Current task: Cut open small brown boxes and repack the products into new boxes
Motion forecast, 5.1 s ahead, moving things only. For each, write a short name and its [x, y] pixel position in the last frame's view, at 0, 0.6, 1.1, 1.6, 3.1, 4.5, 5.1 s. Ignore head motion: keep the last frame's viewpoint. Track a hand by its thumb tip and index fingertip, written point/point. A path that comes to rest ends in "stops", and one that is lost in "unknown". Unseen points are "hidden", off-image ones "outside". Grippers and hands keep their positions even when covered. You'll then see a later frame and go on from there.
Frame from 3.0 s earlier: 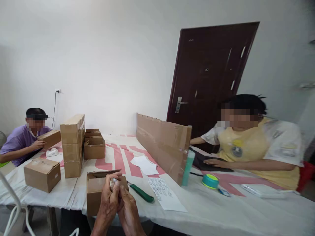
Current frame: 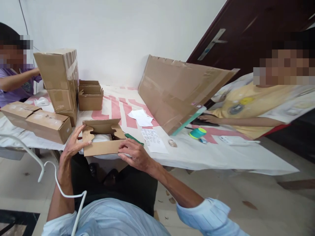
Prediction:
small brown cardboard box: [102, 138] [104, 138] [104, 139] [104, 139] [103, 137] [105, 136] [111, 145]
pink and white soft pack: [102, 138] [102, 138] [99, 140] [99, 139] [100, 100] hidden [96, 112]
left hand: [90, 140]/[86, 126] [93, 148]/[86, 125] stops
right hand: [119, 152]/[119, 155] [110, 137]/[110, 139] [105, 141]/[102, 137] [104, 142]/[96, 138] [108, 99]/[106, 103] [117, 122]/[117, 122] [125, 130]/[122, 127]

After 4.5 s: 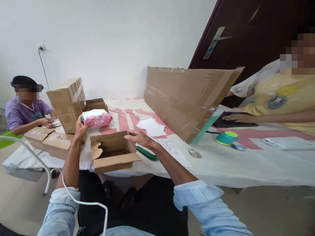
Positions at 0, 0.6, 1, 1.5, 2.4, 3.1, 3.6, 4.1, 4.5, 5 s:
small brown cardboard box: [113, 152] [118, 162] [119, 156] [116, 150] [103, 127] [99, 119] stops
small brown cardboard box: [59, 145] [59, 145] [59, 145] [59, 145] [59, 145] [59, 145] [59, 145] [65, 146] [69, 147] [99, 152]
green utility knife: [146, 153] [146, 153] [146, 153] [146, 153] [146, 153] [142, 149] [142, 150] [145, 146] stops
right hand: [123, 137]/[124, 137] [132, 145]/[128, 142] [135, 142]/[131, 140] [132, 134]/[129, 135] [121, 118]/[121, 119] [143, 152]/[142, 150] [143, 153]/[143, 152] [146, 150]/[146, 148] [148, 150]/[148, 148] [143, 149]/[142, 144]

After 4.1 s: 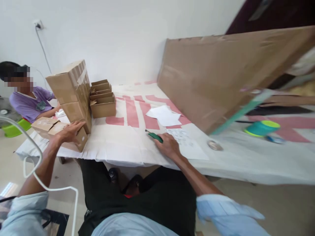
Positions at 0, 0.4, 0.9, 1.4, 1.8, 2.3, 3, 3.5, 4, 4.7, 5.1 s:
small brown cardboard box: [70, 136] [75, 138] [106, 143] [102, 141] [114, 144] [123, 145] [124, 145] [115, 144] stops
green utility knife: [155, 136] [157, 137] [158, 136] [152, 137] [148, 140] hidden hidden hidden hidden hidden hidden
small white sticker: hidden hidden hidden hidden hidden hidden [107, 146] [117, 143] hidden hidden [120, 145]
left hand: [79, 144]/[87, 125] [81, 143]/[89, 127] [110, 144]/[108, 123] [96, 144]/[87, 125] [104, 151]/[94, 131] [115, 157]/[104, 134] [119, 159]/[107, 135] [129, 156]/[115, 131] [128, 155]/[116, 132] [128, 154]/[117, 131] [130, 156]/[117, 132]
right hand: [155, 140]/[155, 139] [158, 140]/[158, 138] [152, 140]/[151, 134] [150, 137]/[146, 134] [146, 134]/[142, 133] [144, 135]/[142, 132] [148, 135]/[144, 132] [118, 141]/[114, 141] [119, 144]/[113, 141] [119, 142]/[114, 138] [119, 140]/[119, 144]

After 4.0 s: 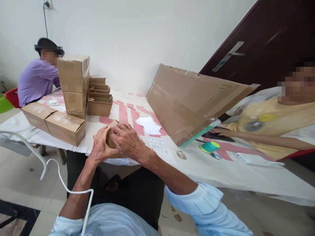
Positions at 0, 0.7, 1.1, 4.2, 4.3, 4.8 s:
small brown cardboard box: [113, 136] [114, 138] [115, 137] [110, 139] [110, 140] [113, 143]
left hand: [121, 150]/[113, 128] [120, 149]/[115, 127] [122, 151]/[114, 128] [101, 144]/[94, 126] [101, 145]/[94, 128] [100, 150]/[95, 130]
right hand: [114, 139]/[108, 136] [114, 137]/[110, 133] [116, 134]/[115, 138] [185, 143]/[180, 150] [181, 143]/[178, 149] [144, 141]/[141, 138]

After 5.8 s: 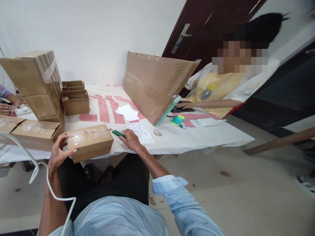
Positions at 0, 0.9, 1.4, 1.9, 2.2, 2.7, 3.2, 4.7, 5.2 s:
green utility knife: [119, 134] [96, 135] [91, 135] [88, 134] [86, 134] [96, 131] [126, 120] hidden [121, 138]
right hand: [119, 135]/[120, 134] [98, 135]/[98, 136] [91, 135]/[95, 136] [89, 133]/[95, 133] [87, 134]/[93, 133] [99, 131]/[104, 129] [128, 123]/[127, 124] [96, 139]/[97, 144] [99, 153]/[98, 157]

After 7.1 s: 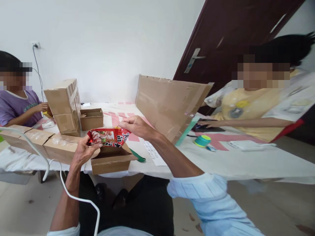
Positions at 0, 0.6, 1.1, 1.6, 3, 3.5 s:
small brown cardboard box: [112, 157] [112, 157] [112, 157] [112, 157] [115, 147] [108, 120]
red snack packet: [108, 137] [102, 126] [102, 120] [104, 116] [100, 126] hidden
left hand: [103, 143]/[100, 137] [99, 128]/[95, 132] [98, 125]/[94, 125] [95, 122]/[92, 118] [105, 168]/[111, 153] [94, 123]/[99, 123]
right hand: [118, 125]/[120, 131] [109, 127]/[110, 130] [111, 124]/[114, 124] [116, 124]/[120, 123] [111, 129]/[110, 129] unknown

